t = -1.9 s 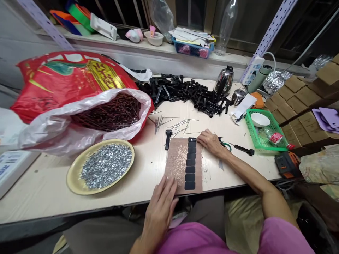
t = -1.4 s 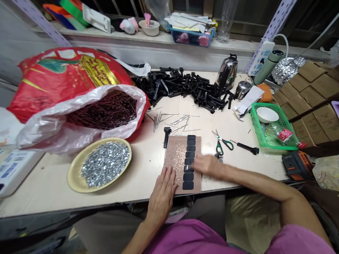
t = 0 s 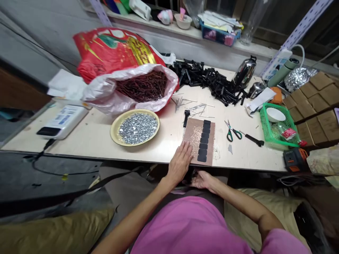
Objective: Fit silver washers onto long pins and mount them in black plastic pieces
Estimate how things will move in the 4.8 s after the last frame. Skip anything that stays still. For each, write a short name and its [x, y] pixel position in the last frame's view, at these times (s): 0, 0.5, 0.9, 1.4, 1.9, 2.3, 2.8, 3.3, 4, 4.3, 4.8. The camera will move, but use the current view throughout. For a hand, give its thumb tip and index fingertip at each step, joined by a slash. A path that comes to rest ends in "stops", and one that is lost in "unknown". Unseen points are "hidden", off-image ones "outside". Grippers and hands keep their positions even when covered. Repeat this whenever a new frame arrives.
black plastic piece with pin: [186, 118] [186, 118] [182, 109] [170, 107] [159, 114] [153, 116] [159, 116] [165, 118] [166, 121] stops
left hand: [190, 157]/[193, 146] [125, 205]/[134, 208] [125, 126]/[130, 128] [135, 120]/[137, 124] [133, 114]/[133, 118] [128, 109]/[133, 113] [130, 108]/[137, 112] [135, 108]/[138, 114] [138, 111]/[139, 118] [137, 112]/[139, 118] [138, 115]/[138, 119]
right hand: [185, 168]/[185, 179] [187, 127]/[187, 133] [186, 121]/[184, 125] [167, 109]/[165, 113] [152, 116]/[143, 114] [142, 118]/[130, 114] [147, 117]/[139, 115] [148, 114]/[150, 119] [150, 120]/[150, 121] [150, 120]/[148, 119] [148, 121]/[147, 123]

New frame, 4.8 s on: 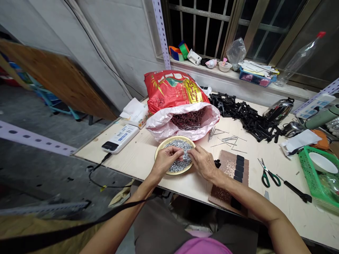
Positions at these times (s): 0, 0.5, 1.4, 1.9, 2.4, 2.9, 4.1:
black plastic piece with pin: [204, 158] [204, 156] [205, 153] [198, 152] [247, 164] [252, 166] hidden
right hand: [188, 154]/[186, 155] [189, 154]/[186, 153] [192, 149]/[190, 149] [189, 150]/[189, 153] [243, 162]/[238, 161] [248, 161]/[245, 162] unknown

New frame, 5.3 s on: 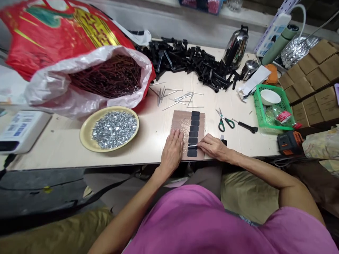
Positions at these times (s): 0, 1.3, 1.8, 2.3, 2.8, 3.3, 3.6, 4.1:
bunch of black plastic pieces: hidden hidden hidden hidden hidden [189, 76] [170, 81] [156, 88]
pile of black plastic pieces: [211, 69] [211, 69] [211, 67] [202, 85] [208, 79] stops
right hand: [199, 147]/[197, 150] [178, 72]/[177, 75] [197, 53]/[203, 52] [186, 77]/[187, 74] [192, 65]/[191, 62] [179, 39]/[180, 56] [173, 60]/[170, 64] [184, 90]/[182, 88]

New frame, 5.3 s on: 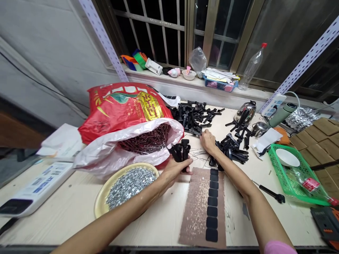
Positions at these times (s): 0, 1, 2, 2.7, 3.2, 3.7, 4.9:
bunch of black plastic pieces: [181, 152] hidden [155, 166] [167, 161] [169, 164] [163, 162] [164, 168]
right hand: [202, 135]/[199, 136] [190, 147]/[187, 147] [190, 149]/[188, 152] [181, 155]/[182, 160] [177, 158]/[171, 152] [197, 142]/[195, 144] [201, 148]/[200, 152]

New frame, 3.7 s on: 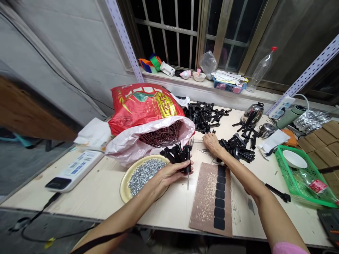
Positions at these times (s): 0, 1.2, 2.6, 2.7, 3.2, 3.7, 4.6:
bunch of black plastic pieces: [177, 155] [178, 160] [185, 158] [185, 160] [184, 156] [192, 159] [199, 158]
left hand: [193, 163]/[189, 161] [190, 166]/[188, 161] [198, 166]/[194, 163] [198, 165]/[194, 162] [195, 168]/[189, 165] [200, 173]/[197, 166] [206, 174]/[204, 164]
right hand: [206, 139]/[203, 141] [210, 145]/[208, 149] [209, 145]/[208, 148] [209, 147]/[208, 149] [209, 136]/[205, 130] [189, 148]/[188, 142] [192, 162]/[192, 154]

